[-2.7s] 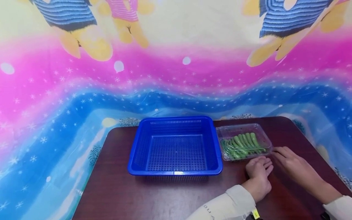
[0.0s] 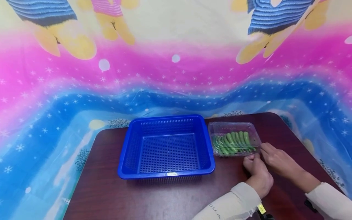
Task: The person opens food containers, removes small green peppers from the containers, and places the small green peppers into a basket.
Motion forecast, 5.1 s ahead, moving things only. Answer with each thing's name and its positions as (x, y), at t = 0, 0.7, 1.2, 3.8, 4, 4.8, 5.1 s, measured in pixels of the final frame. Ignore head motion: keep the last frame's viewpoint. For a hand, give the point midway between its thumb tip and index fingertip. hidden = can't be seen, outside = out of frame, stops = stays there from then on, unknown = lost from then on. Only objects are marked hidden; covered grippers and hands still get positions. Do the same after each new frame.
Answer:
left hand: (261, 157) (260, 156) (259, 161) (232, 171) unknown
right hand: (263, 154) (263, 153) (273, 136) (293, 145) (279, 133) (231, 126) (230, 128)

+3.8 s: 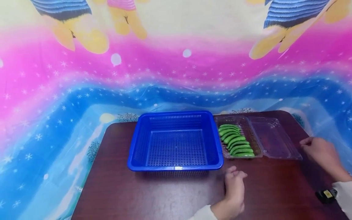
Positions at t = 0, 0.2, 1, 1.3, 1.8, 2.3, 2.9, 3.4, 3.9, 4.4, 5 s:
small green pepper: (228, 126) (228, 126) (228, 126) (228, 126) (228, 126) (223, 126) (225, 125) (227, 121) (226, 114) (212, 113) (194, 112)
right hand: (306, 145) (291, 132) (240, 123) (239, 125) (237, 128) (237, 126) (236, 127) (239, 123) (237, 115) (221, 112) (201, 110)

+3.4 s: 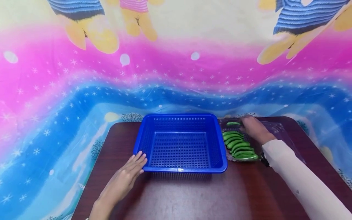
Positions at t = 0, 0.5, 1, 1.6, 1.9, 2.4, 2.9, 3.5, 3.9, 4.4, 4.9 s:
small green pepper: (234, 123) (233, 117) (219, 115) (201, 113) (188, 114) (170, 119) (162, 123) (159, 129) (158, 131) (159, 131) (164, 132)
right hand: (243, 126) (241, 118) (225, 115) (206, 113) (193, 114) (175, 120) (169, 123) (164, 130) (163, 131) (164, 131) (171, 123)

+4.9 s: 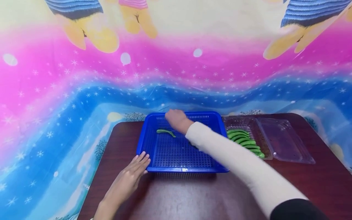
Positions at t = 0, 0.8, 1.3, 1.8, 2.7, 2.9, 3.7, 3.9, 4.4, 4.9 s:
small green pepper: (237, 131) (237, 131) (237, 131) (234, 131) (231, 114) (225, 111) (184, 114) (177, 116) (162, 125) (161, 132)
right hand: (174, 122) (243, 122) (240, 129) (240, 131) (237, 114) (230, 110) (189, 113) (181, 116) (167, 126) (165, 134)

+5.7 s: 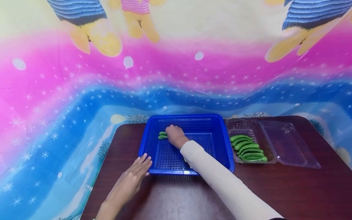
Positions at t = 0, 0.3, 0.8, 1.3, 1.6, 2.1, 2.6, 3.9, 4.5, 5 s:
small green pepper: (239, 137) (239, 137) (239, 137) (239, 137) (239, 137) (239, 137) (237, 137) (230, 119) (206, 116) (187, 120)
right hand: (171, 136) (171, 137) (183, 130) (242, 123) (249, 132) (243, 135) (241, 137) (235, 119) (211, 116) (191, 121)

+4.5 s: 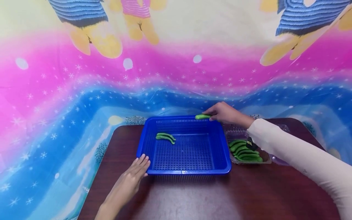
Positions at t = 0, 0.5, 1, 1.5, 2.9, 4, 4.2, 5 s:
small green pepper: (203, 117) (185, 121) (169, 128) (162, 133) (164, 141) stops
right hand: (208, 117) (189, 122) (173, 129) (166, 137) (170, 139) (242, 135) (240, 138) (237, 141)

